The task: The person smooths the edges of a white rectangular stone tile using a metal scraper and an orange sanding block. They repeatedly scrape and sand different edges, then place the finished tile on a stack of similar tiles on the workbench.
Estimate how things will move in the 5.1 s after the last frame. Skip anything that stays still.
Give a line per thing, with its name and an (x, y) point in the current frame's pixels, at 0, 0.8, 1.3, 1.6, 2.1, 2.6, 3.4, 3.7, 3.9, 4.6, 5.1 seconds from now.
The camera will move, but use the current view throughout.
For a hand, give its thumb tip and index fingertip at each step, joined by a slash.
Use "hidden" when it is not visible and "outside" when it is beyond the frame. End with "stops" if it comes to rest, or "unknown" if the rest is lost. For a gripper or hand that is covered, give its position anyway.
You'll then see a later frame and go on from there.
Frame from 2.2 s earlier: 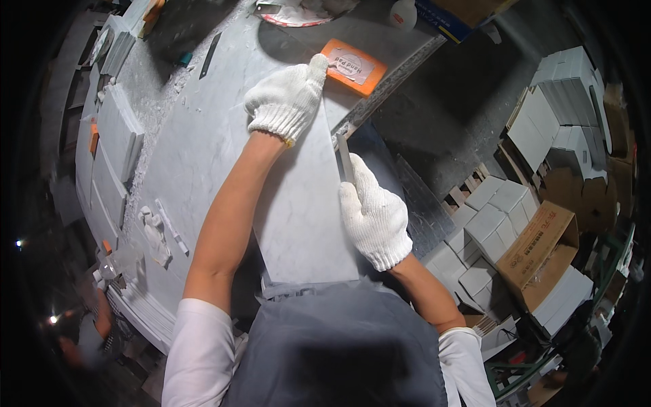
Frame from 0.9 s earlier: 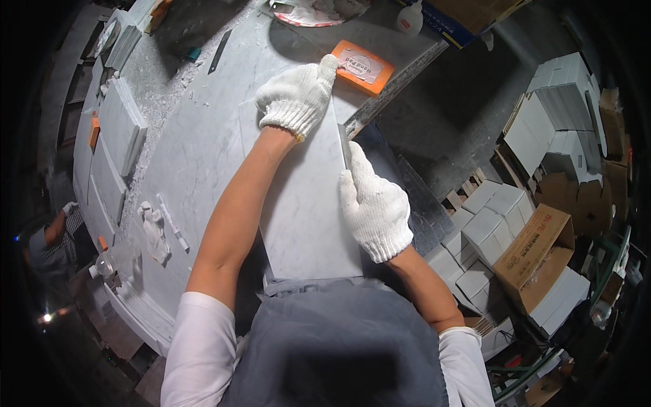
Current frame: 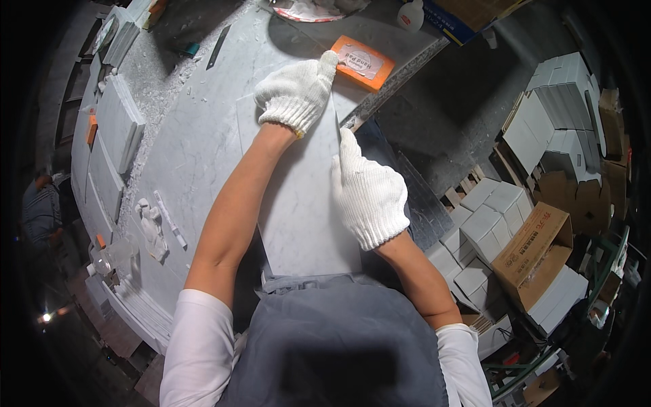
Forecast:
white rectangular stone tile: (306, 193) (306, 192) (306, 192) (306, 192) (307, 190) (302, 187) (292, 186) (295, 188) (298, 191) (302, 196) (321, 194)
metal scraper blade: (339, 134) (338, 135) (339, 131) (343, 143) (342, 135) outside (349, 2) (349, 2) (349, 2) (349, 2) hidden
orange sanding block: (362, 63) (362, 63) (362, 63) (362, 63) (362, 63) (362, 63) (349, 51) (318, 105) (329, 161) (345, 158) (386, 186)
left hand: (336, 56)/(316, 81) (335, 56)/(316, 81) (335, 56)/(316, 80) (333, 56)/(315, 80) (332, 55)/(314, 81) (318, 53)/(308, 82) (280, 46)/(288, 81) (290, 50)/(293, 75) (297, 54)/(295, 83) (331, 56)/(321, 88) (380, 57)/(357, 84)
right hand: (338, 163)/(348, 135) (339, 169)/(350, 136) (341, 156)/(351, 131) (342, 174)/(354, 141) (349, 154)/(353, 135) (373, 19)/(379, 7) (341, 75)/(362, 35) (326, 144)/(341, 90) (315, 171)/(333, 107) (341, 166)/(362, 114) (392, 186)/(395, 142)

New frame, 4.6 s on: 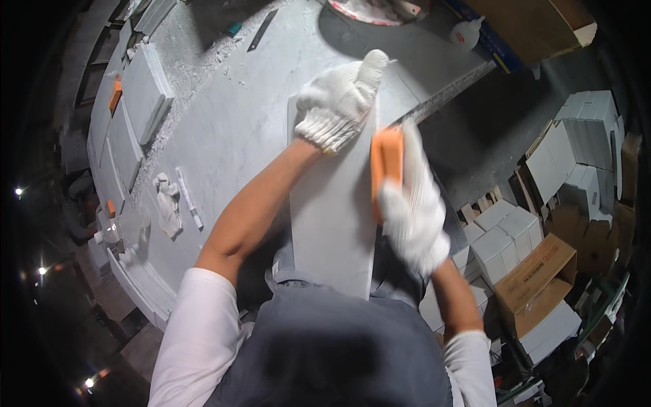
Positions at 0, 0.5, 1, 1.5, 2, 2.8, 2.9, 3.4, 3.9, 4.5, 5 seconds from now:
white rectangular stone tile: (334, 198) (352, 198) (372, 149) (378, 153) (360, 150) (362, 161) stops
orange sanding block: (388, 171) (419, 202) (433, 156) (427, 164) (410, 153) (414, 181) (422, 167) (422, 180) (424, 183) (432, 163) (413, 187)
left hand: (385, 63)/(367, 92) (432, 72)/(403, 93) (449, 70)/(427, 67) (452, 85)/(434, 78) (437, 87)/(422, 79) (452, 103)/(438, 92) stops
right hand: (384, 179)/(408, 128) (427, 204)/(433, 159) (454, 161)/(426, 147) (449, 174)/(416, 152) (414, 156)/(428, 137) (437, 176)/(432, 146) (433, 169)/(443, 150) (445, 166)/(443, 148) (435, 181)/(428, 173) (449, 170)/(443, 155) (455, 169)/(439, 152)

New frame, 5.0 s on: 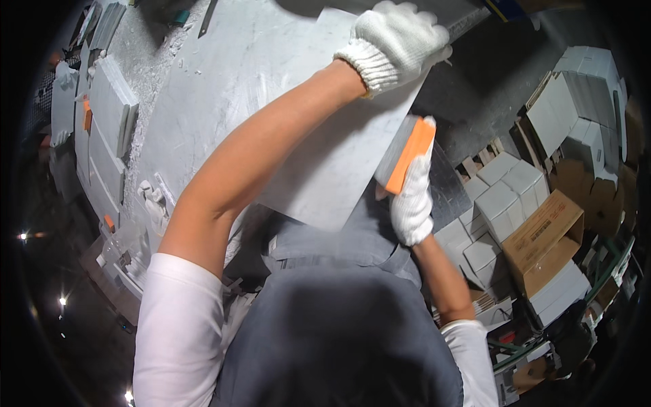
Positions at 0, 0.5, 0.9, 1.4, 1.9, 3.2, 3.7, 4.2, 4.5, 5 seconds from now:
white rectangular stone tile: (339, 137) (339, 135) (339, 136) (339, 135) (339, 134) (336, 135) (338, 133) (367, 141) (346, 114) (249, 104)
orange sanding block: (406, 155) (406, 158) (415, 144) (412, 152) (410, 152) (417, 114) (403, 120) (422, 131) (411, 136) (413, 159)
left hand: (440, 56)/(427, 46) (445, 53)/(430, 44) (442, 54)/(430, 43) (444, 52)/(431, 43) (447, 51)/(427, 38) (439, 48)/(420, 38) (433, 45)/(419, 36) (427, 105)/(443, 81) (365, 194)/(391, 162) (229, 180)/(204, 94)
right hand: (452, 133)/(432, 112) (438, 132)/(418, 123) (448, 132)/(420, 116) (446, 144)/(420, 140) (435, 138)/(411, 126) (413, 135)/(411, 125) (402, 134)/(416, 135) (451, 132)/(410, 111) (445, 135)/(399, 115) (474, 194)/(364, 90)

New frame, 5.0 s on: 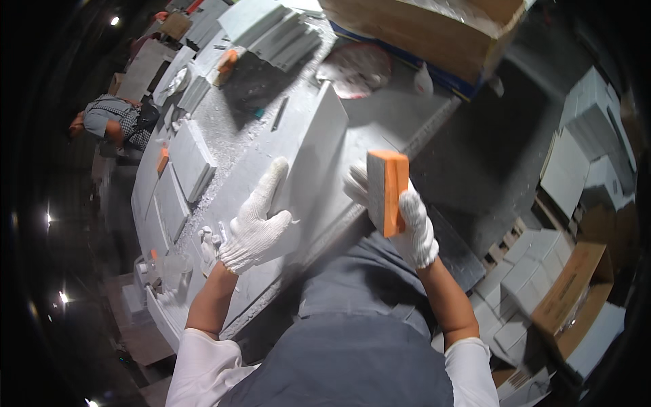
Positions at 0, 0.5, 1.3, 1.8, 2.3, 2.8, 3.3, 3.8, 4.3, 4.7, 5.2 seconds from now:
white rectangular stone tile: (305, 173) (305, 164) (316, 170) (320, 177) (316, 184) (308, 189) (302, 191) (304, 188) (304, 194) (310, 194) (318, 199)
metal scraper blade: hidden hidden (367, 80) (367, 80) (367, 80) (367, 80) (367, 80) (367, 80) (367, 80) (371, 82) (258, 125)
orange sanding block: (388, 191) (375, 135) stops
left hand: (285, 218)/(281, 161) (286, 210)/(279, 165) (315, 222)/(310, 171) (319, 223)/(316, 172) (322, 217)/(316, 166) (303, 209)/(305, 162) (320, 222)/(294, 179) (277, 205)/(283, 176) (259, 100)/(287, 119) (258, 102)/(284, 123) (272, 108)/(283, 102)
right hand: (416, 195)/(366, 164) (360, 149)/(392, 111) (329, 182)/(325, 151) (371, 165)/(374, 128) (331, 186)/(334, 153) (333, 176)/(339, 145) (295, 192)/(306, 166) (294, 199)/(304, 160) (313, 161)/(318, 138) (378, 85)/(385, 76) (277, 119)/(276, 112)

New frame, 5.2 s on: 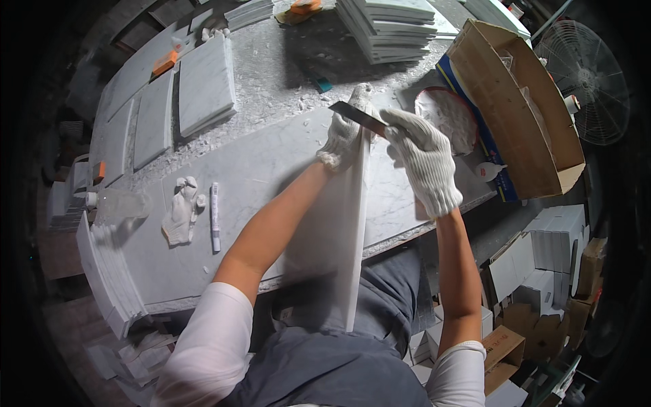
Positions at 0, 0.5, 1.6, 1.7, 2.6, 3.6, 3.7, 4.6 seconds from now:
metal scraper blade: (359, 118) (352, 145) (344, 164) (343, 161) (347, 162) (342, 158) (341, 171) (339, 173)
left hand: (363, 101)/(370, 98) (354, 88)/(371, 120) (360, 91)/(372, 124) (361, 94)/(373, 122) (357, 92)/(371, 125) (362, 90)/(373, 126) stops
right hand: (391, 132)/(384, 118) (381, 164)/(370, 149) (372, 181)/(365, 163) (372, 180)/(366, 161) (371, 187)/(364, 171) (370, 182)/(365, 165) (369, 185)/(363, 170) (370, 187)/(362, 170)

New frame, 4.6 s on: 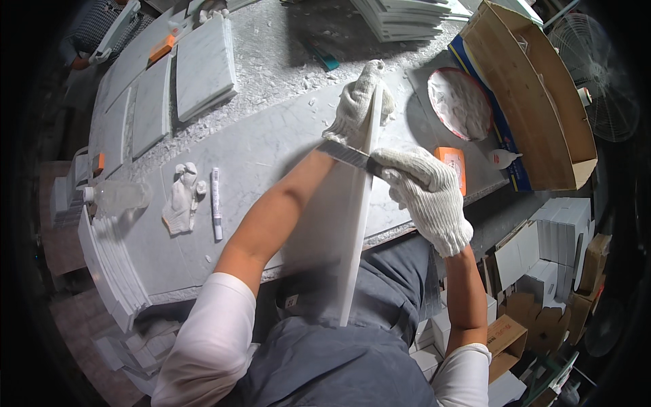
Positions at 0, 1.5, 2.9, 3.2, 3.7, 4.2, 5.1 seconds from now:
metal scraper blade: (349, 157) (351, 148) (380, 173) (358, 141) (358, 143) (356, 150) (352, 143)
left hand: (373, 65)/(382, 108) (371, 64)/(380, 109) (373, 74)/(381, 101) (380, 85)/(385, 96) (377, 72)/(386, 101) (377, 65)/(384, 107) (373, 66)/(383, 103)
right hand: (382, 172)/(374, 154) (383, 164)/(376, 145) (407, 190)/(401, 175) (394, 157)/(388, 141) (390, 161)/(383, 145) (387, 166)/(379, 149) (383, 161)/(375, 142)

